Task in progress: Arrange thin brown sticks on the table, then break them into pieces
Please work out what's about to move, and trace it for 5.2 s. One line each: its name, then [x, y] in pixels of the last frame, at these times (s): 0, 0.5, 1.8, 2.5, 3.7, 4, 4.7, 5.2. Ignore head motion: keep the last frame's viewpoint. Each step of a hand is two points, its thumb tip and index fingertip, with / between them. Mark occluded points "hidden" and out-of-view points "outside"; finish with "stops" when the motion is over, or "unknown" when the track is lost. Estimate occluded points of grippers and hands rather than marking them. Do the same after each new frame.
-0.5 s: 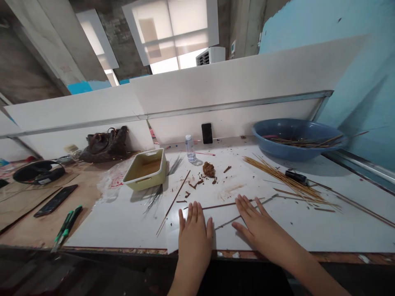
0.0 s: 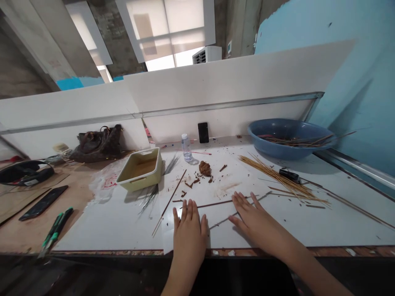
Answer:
thin brown coated stick: [215, 203] [219, 207] [219, 210] [217, 199] [221, 202] [219, 198] [220, 205] [220, 204]
left hand: [200, 217]/[195, 202] [208, 228]/[201, 206] [215, 229]/[213, 208] [214, 212]/[207, 198] [210, 219]/[205, 202] [208, 209]/[203, 195] [209, 223]/[204, 204] [209, 221]/[202, 204]
right hand: [229, 219]/[227, 198] [233, 233]/[229, 203] [221, 230]/[221, 206] [219, 214]/[219, 196] [229, 225]/[224, 198] [225, 211]/[221, 192] [230, 226]/[226, 201] [229, 222]/[227, 199]

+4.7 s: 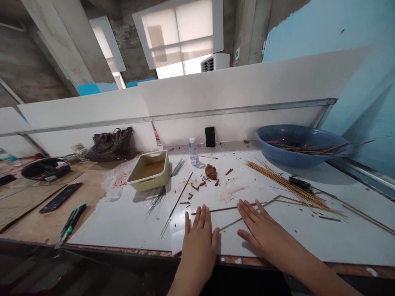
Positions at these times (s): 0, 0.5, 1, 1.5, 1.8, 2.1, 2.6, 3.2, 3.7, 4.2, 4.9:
thin brown coated stick: [226, 208] [226, 206] [226, 206] [226, 208] [223, 200] [226, 207] [225, 208] [225, 205] [224, 205] [225, 206] [224, 201]
left hand: [214, 225]/[210, 206] [214, 223]/[208, 206] [214, 227]/[208, 207] [213, 233]/[208, 212] [212, 215]/[204, 199] [212, 231]/[207, 211] [211, 228]/[207, 209] [208, 219]/[204, 205] [206, 219]/[202, 205] [205, 222]/[201, 208] [205, 213]/[200, 201]
right hand: [236, 229]/[232, 204] [235, 226]/[234, 202] [235, 227]/[236, 201] [240, 231]/[237, 206] [233, 214]/[233, 195] [242, 229]/[235, 207] [240, 229]/[237, 204] [240, 222]/[236, 199] [241, 223]/[237, 201] [243, 223]/[239, 201] [239, 212]/[238, 193]

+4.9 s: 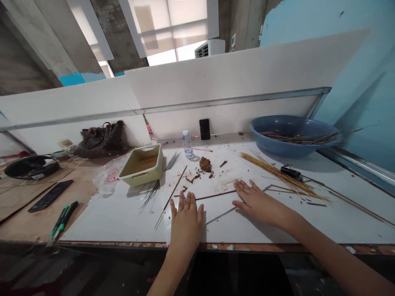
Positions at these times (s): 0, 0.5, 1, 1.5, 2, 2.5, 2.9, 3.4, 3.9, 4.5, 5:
thin brown coated stick: [218, 194] [218, 193] [218, 193] [217, 192] [217, 194] [218, 194] [222, 199] [220, 206] [219, 204] [217, 197] [218, 196]
left hand: [199, 207]/[195, 195] [199, 205]/[195, 194] [198, 205]/[193, 193] [199, 204]/[193, 192] [198, 205]/[192, 193] [195, 206]/[191, 194] [206, 222]/[203, 202] [220, 222]/[217, 203] [215, 218]/[212, 202] [211, 206]/[207, 192] [208, 206]/[205, 193]
right hand: [233, 205]/[232, 186] [231, 201]/[233, 183] [231, 201]/[232, 183] [230, 201]/[231, 181] [233, 202]/[235, 183] [234, 203]/[233, 183] [235, 231]/[230, 198] [222, 229]/[219, 204] [224, 228]/[221, 201] [219, 210]/[221, 190] [221, 209]/[222, 190]

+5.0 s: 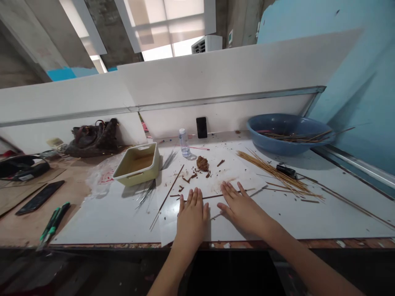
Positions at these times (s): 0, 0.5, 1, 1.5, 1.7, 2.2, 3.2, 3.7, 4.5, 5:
left hand: [205, 206]/[202, 192] [203, 207]/[200, 193] [204, 207]/[200, 192] [202, 210]/[199, 195] [203, 220]/[199, 202] [201, 219]/[197, 202] [196, 226]/[194, 206] [192, 227]/[192, 206] [210, 214]/[209, 195] [210, 210]/[206, 195]
right hand: [218, 208]/[219, 189] [219, 211]/[220, 190] [219, 210]/[221, 190] [222, 211]/[223, 189] [225, 222]/[225, 197] [224, 221]/[226, 196] [225, 224]/[226, 198] [226, 224]/[226, 198] [212, 214]/[212, 193] [216, 211]/[215, 192]

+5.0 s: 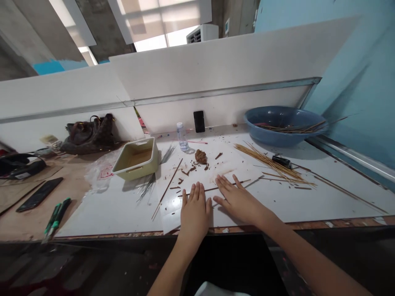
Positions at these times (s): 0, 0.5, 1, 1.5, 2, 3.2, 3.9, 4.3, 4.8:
left hand: [209, 199]/[204, 185] [204, 195]/[198, 183] [203, 196]/[195, 184] [202, 199]/[194, 187] [202, 202]/[194, 189] [201, 192]/[193, 181] [201, 201]/[194, 187] [202, 198]/[194, 187] [213, 203]/[207, 188]
right hand: [214, 199]/[213, 182] [215, 196]/[215, 179] [217, 195]/[218, 178] [217, 199]/[219, 181] [219, 203]/[222, 181] [219, 192]/[219, 176] [223, 202]/[223, 182] [224, 200]/[221, 182] [223, 172]/[218, 167]

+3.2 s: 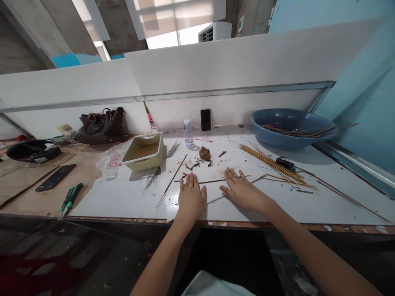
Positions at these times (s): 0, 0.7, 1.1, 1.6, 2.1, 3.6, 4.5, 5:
left hand: [203, 187]/[196, 176] [203, 196]/[197, 183] [204, 193]/[197, 183] [214, 198]/[209, 184] [214, 200]/[221, 189] [230, 166]/[224, 175] [210, 162]/[215, 160] [211, 163]/[215, 161]
right hand: [220, 189]/[221, 174] [224, 198]/[225, 180] [224, 197]/[223, 180] [226, 170]/[221, 165] [207, 165]/[206, 166] [227, 170]/[224, 170] [225, 184]/[226, 188] [226, 185]/[228, 191]

